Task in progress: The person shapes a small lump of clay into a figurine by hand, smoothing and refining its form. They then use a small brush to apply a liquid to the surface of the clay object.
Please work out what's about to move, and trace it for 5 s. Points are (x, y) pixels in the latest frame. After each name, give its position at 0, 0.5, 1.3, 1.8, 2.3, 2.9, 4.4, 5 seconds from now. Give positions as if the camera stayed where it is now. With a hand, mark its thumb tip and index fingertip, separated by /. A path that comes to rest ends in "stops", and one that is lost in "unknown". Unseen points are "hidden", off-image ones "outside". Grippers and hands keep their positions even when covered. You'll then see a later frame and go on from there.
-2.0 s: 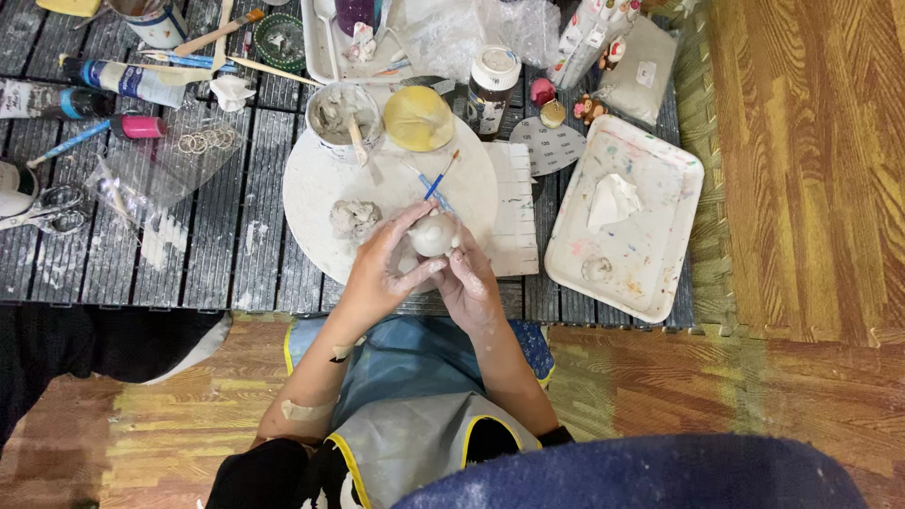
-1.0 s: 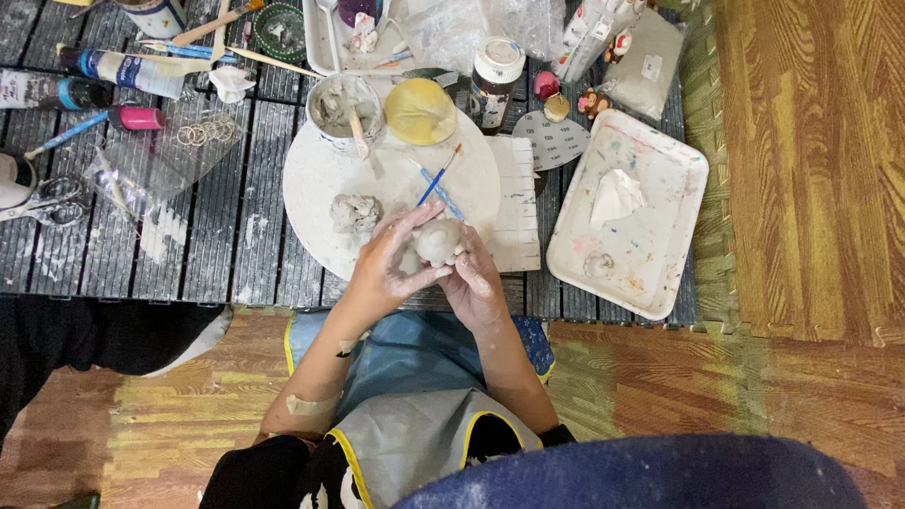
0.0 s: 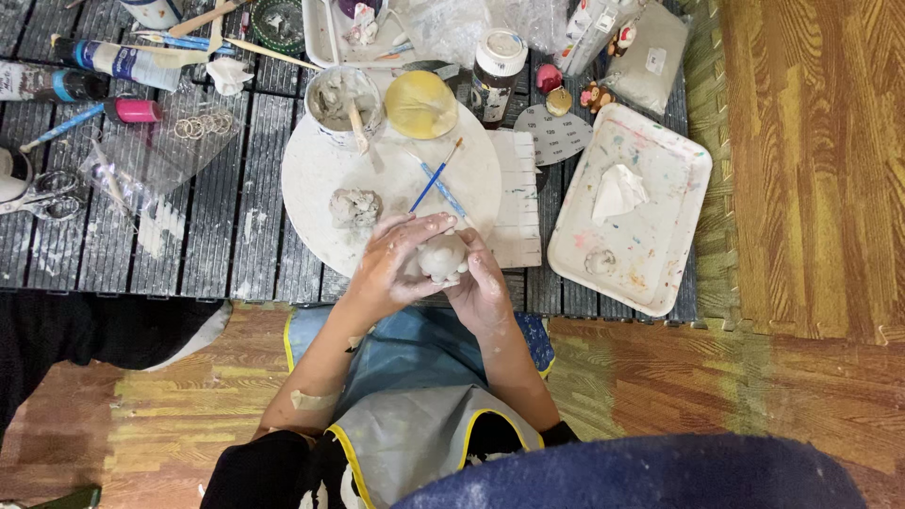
grey clay figurine: (440, 259) (437, 259) (427, 246) (428, 235) (432, 241) stops
left hand: (455, 281)/(438, 224) (457, 277)/(436, 225) (430, 276)/(426, 209) (435, 263)/(415, 194) (443, 269)/(420, 202) (437, 273)/(408, 199) (437, 259)/(426, 215) (436, 264)/(430, 216)
right hand: (475, 253)/(456, 233) (468, 256)/(452, 236) (434, 268)/(444, 215) (436, 251)/(444, 204) (448, 255)/(449, 218) (445, 254)/(455, 211) (450, 241)/(450, 227) (449, 239)/(445, 232)

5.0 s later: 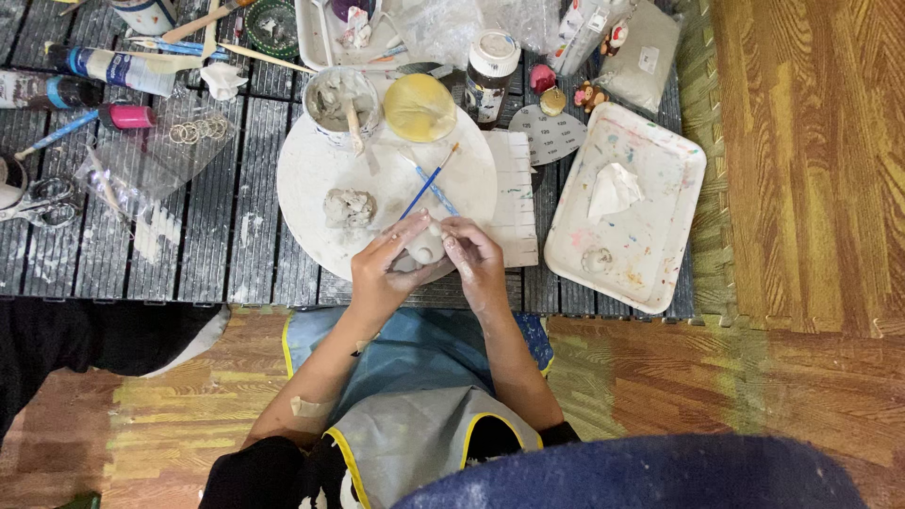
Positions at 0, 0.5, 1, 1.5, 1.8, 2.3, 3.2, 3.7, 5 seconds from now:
grey clay figurine: (426, 245) (417, 243) (416, 246) (419, 246) (416, 246) (408, 242) (411, 243) (405, 239) (386, 234)
left hand: (433, 265)/(426, 217) (429, 259)/(413, 216) (427, 262)/(416, 220) (427, 263)/(416, 221) (423, 261)/(415, 219) (426, 255)/(407, 210) (425, 256)/(410, 212) (424, 260)/(392, 202) (399, 256)/(375, 193)
right hand: (446, 240)/(442, 233) (442, 250)/(440, 221) (440, 245)/(441, 234) (444, 242)/(440, 230) (437, 243)/(442, 235) (437, 249)/(436, 231) (429, 257)/(436, 224) (430, 255)/(434, 226) (390, 257)/(420, 229)

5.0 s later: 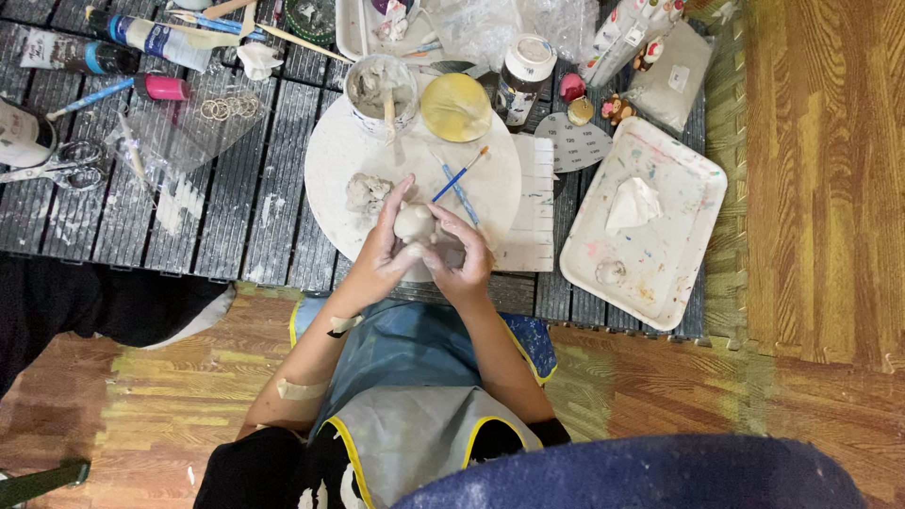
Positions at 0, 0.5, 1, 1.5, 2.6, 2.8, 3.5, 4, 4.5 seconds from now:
left hand: (425, 248)/(407, 184) (417, 240)/(409, 184) (401, 231)/(413, 185) (416, 232)/(405, 177) (417, 233)/(399, 178) (420, 234)/(397, 177) (408, 241)/(398, 177) (361, 224)/(399, 183) (373, 225)/(403, 185)
right hand: (416, 248)/(448, 223) (421, 248)/(455, 215) (423, 253)/(455, 207) (423, 243)/(434, 228) (422, 253)/(449, 200) (425, 240)/(449, 200) (422, 255)/(443, 205) (412, 267)/(436, 205) (417, 259)/(436, 208)

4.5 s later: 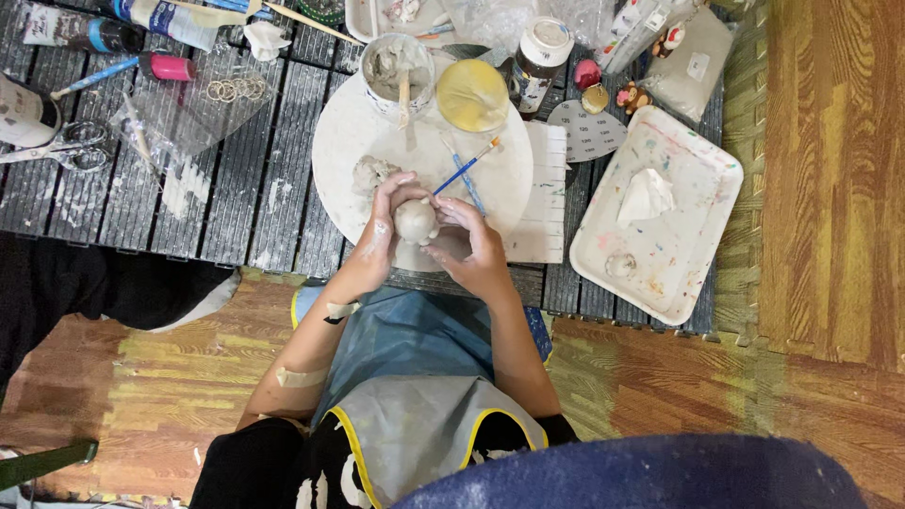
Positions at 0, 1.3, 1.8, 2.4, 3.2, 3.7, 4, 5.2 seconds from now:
left hand: (380, 217)/(412, 175) (404, 222)/(424, 188) (398, 219)/(421, 186) (403, 223)/(423, 186) (390, 213)/(425, 193) (388, 214)/(420, 189) (388, 214)/(421, 188) (409, 225)/(419, 176)

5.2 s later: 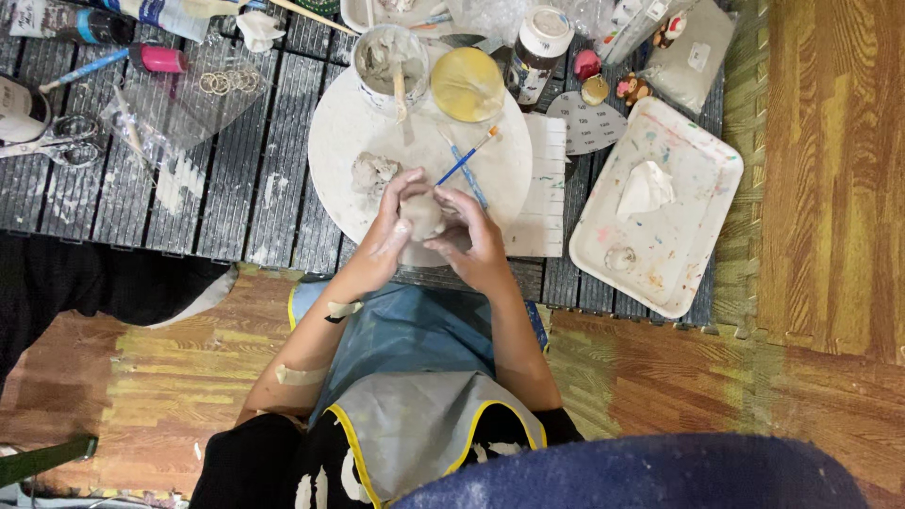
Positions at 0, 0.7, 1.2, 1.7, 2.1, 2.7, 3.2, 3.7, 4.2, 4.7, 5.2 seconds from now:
left hand: (409, 221)/(418, 172) (413, 215)/(409, 164) (413, 218)/(408, 167) (418, 221)/(403, 168) (421, 223)/(403, 168) (420, 221)/(399, 167) (421, 219)/(399, 166) (420, 225)/(400, 165) (434, 230)/(403, 161) (433, 242)/(390, 164) (432, 233)/(399, 162)
right hand: (427, 243)/(443, 190) (421, 241)/(438, 195) (422, 242)/(441, 194) (428, 239)/(441, 196) (428, 235)/(442, 195) (433, 235)/(443, 196) (430, 231)/(443, 194) (430, 230)/(444, 192) stops

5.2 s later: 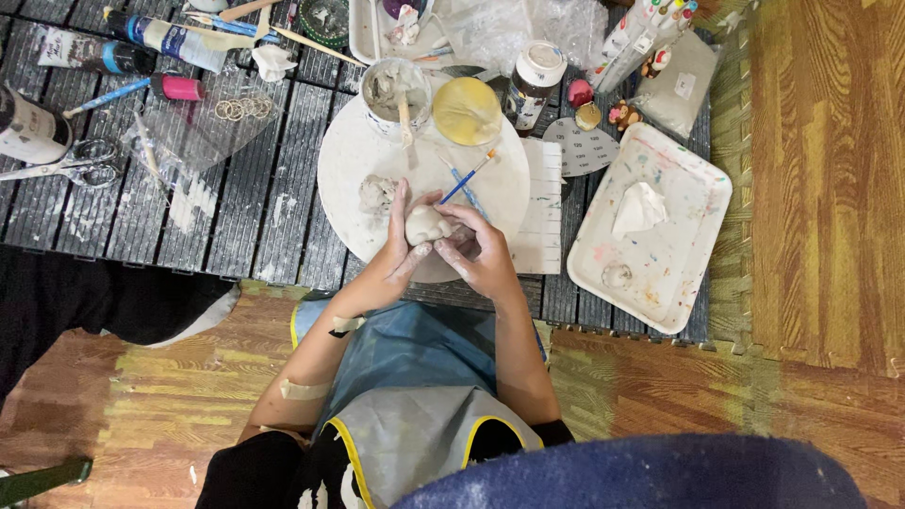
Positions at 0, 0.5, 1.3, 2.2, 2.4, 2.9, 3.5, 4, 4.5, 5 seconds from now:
grey clay figurine: (426, 226) (429, 231) (423, 226) (418, 231) (422, 227) (429, 234) (436, 238) (436, 240) (431, 238) (434, 248)
left hand: (432, 245)/(401, 178) (442, 253)/(411, 183) (430, 249)/(402, 178) (424, 268)/(380, 180) (425, 258)/(383, 184) (438, 261)/(395, 182) (435, 264)/(410, 192) (432, 266)/(412, 195) (432, 264)/(406, 192) (426, 276)/(427, 195)
right hand: (436, 245)/(441, 210) (440, 244)/(444, 214) (437, 241)/(436, 205) (437, 253)/(452, 227) (444, 237)/(451, 226) (453, 237)/(458, 222) (463, 234)/(464, 223) (464, 230)/(465, 219) (457, 233)/(456, 225) (458, 242)/(458, 228)

